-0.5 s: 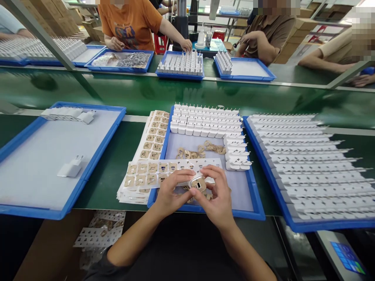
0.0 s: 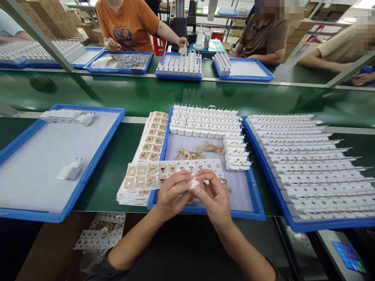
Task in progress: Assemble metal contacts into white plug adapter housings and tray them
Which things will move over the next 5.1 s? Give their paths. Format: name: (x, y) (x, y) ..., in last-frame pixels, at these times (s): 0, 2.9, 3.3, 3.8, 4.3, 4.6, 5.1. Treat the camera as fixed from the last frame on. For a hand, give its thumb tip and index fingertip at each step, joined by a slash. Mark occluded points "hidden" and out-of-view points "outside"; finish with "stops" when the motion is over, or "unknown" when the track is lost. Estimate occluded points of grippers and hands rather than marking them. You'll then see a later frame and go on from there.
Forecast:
white plug adapter: (196, 186) (36, 178) (36, 178) (36, 178) (36, 178) hidden hidden
long white sticker sheet: (173, 173) (174, 174) (180, 176) (179, 171) (179, 172) (179, 168) (180, 171)
left hand: (194, 189)/(193, 187) (61, 167)/(56, 165) (165, 163)/(169, 157) (169, 162)/(170, 153) (171, 164)/(172, 152) (171, 163)/(172, 152) (179, 176)/(183, 159)
right hand: (198, 185)/(197, 182) (204, 175)/(200, 172) (176, 162)/(171, 160) (171, 164)/(167, 165) (171, 165)/(169, 166) (175, 167)/(173, 169) (181, 172)/(182, 168)

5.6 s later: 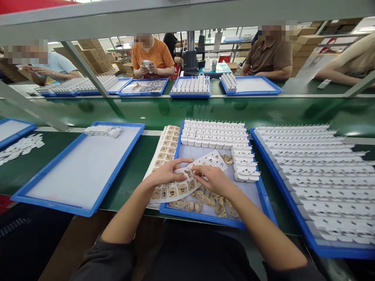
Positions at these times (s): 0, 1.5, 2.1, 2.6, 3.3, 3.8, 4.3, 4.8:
white plug adapter: (241, 176) (241, 176) (241, 176) (241, 176) (241, 176) (229, 180) (213, 185) (209, 190)
tan square sticker: (190, 173) (195, 163) (201, 164) (205, 175) (221, 188) (248, 197) (229, 202) (213, 203)
left hand: (188, 179)/(193, 164) (188, 172)/(189, 166) (195, 174)/(198, 164) (201, 175)/(202, 173) (217, 189)/(221, 179) (241, 180)/(245, 174) (213, 185)/(211, 170) (209, 199)/(211, 184)
right hand: (195, 176)/(191, 171) (201, 168)/(197, 160) (204, 187)/(200, 169) (210, 188)/(208, 173) (230, 193)/(227, 192) (258, 201)/(257, 201) (236, 202)/(237, 202) (220, 197)/(220, 197)

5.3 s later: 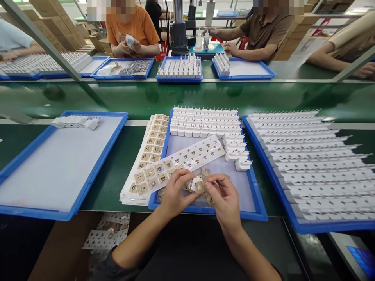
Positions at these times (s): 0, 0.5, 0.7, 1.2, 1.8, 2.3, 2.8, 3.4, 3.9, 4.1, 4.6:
white plug adapter: (195, 184) (193, 183) (193, 183) (192, 184) (190, 184) (190, 186) (190, 187) (191, 185) (157, 170) (80, 161) (64, 176)
tan square sticker: (200, 187) (195, 184) (195, 184) (193, 185) (191, 186) (191, 189) (187, 191) (195, 191) hidden hidden hidden
left hand: (202, 189)/(196, 176) (200, 185)/(194, 175) (199, 185)/(194, 175) (198, 184)/(194, 175) (198, 186)/(191, 180) (198, 187)/(192, 184) (196, 186)/(194, 186) (196, 186)/(190, 181) (161, 172)/(154, 162) (91, 163)/(77, 161) (106, 160)/(100, 156)
right hand: (207, 182)/(209, 182) (202, 180)/(204, 181) (202, 180)/(204, 181) (199, 180)/(202, 180) (198, 181)/(195, 178) (197, 183)/(195, 181) (192, 185)/(195, 182) (198, 193)/(194, 193) (215, 176)/(215, 171) (213, 177)/(212, 173) (185, 162)/(178, 157)

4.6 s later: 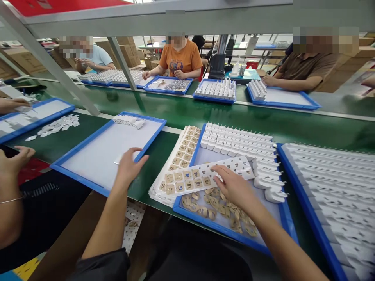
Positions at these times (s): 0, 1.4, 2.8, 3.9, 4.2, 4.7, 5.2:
white plug adapter: (274, 196) (274, 196) (223, 194) (223, 200) (224, 200) (223, 198) (221, 198)
long white sticker sheet: (206, 176) (199, 176) stops
tan square sticker: hidden hidden (239, 213) (229, 203) (228, 203) (227, 201) (223, 200)
left hand: (148, 156)/(143, 152) (186, 169)/(188, 162) (226, 202)/(227, 186) (225, 209)/(229, 193) (225, 208)/(229, 193) (223, 207)/(225, 194) (219, 206)/(218, 195)
right hand: (215, 176)/(208, 170) (220, 190)/(217, 191) (245, 221)/(244, 224) (237, 200)/(238, 201) (235, 200)/(237, 201) (229, 199)/(238, 191) (230, 198)/(225, 190)

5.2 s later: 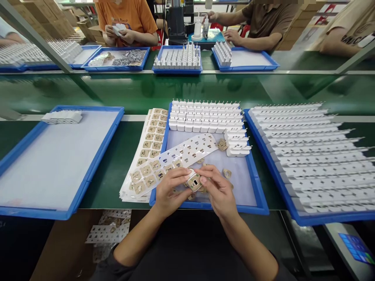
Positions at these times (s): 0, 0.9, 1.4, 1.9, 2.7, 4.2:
white plug adapter: (193, 180) (194, 181) (196, 185) (196, 184) (196, 176) (78, 166)
left hand: (193, 188)/(188, 179) (193, 186)/(194, 186) (194, 188)/(195, 187) (195, 189)/(196, 183) (194, 184)/(191, 173) (166, 164)/(160, 157)
right hand: (201, 179)/(195, 172) (199, 180)/(197, 178) (199, 180)/(198, 180) (199, 179)/(197, 178) (208, 189)/(204, 189) (221, 176)/(216, 173)

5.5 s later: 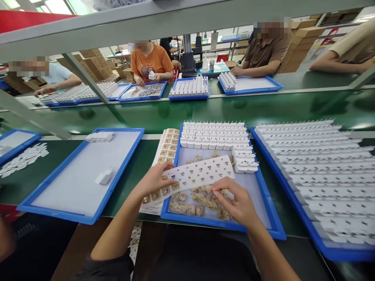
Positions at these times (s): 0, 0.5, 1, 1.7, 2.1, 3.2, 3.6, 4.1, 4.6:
white plug adapter: (241, 169) (242, 168) (226, 176) (203, 188) (205, 185) (205, 189) stops
tan square sticker: (209, 189) (217, 191) (225, 193) (212, 187) (208, 194) (207, 190) stops
left hand: (176, 179)/(174, 167) (242, 177)/(243, 163) (234, 181)/(223, 166) (203, 193)/(205, 179) (204, 193)/(204, 176) (207, 194)/(206, 182) stops
right hand: (215, 191)/(213, 193) (224, 199)/(222, 202) (230, 201)/(228, 204) (216, 189)/(216, 190) (212, 192)/(212, 192) (214, 186)/(214, 186) stops

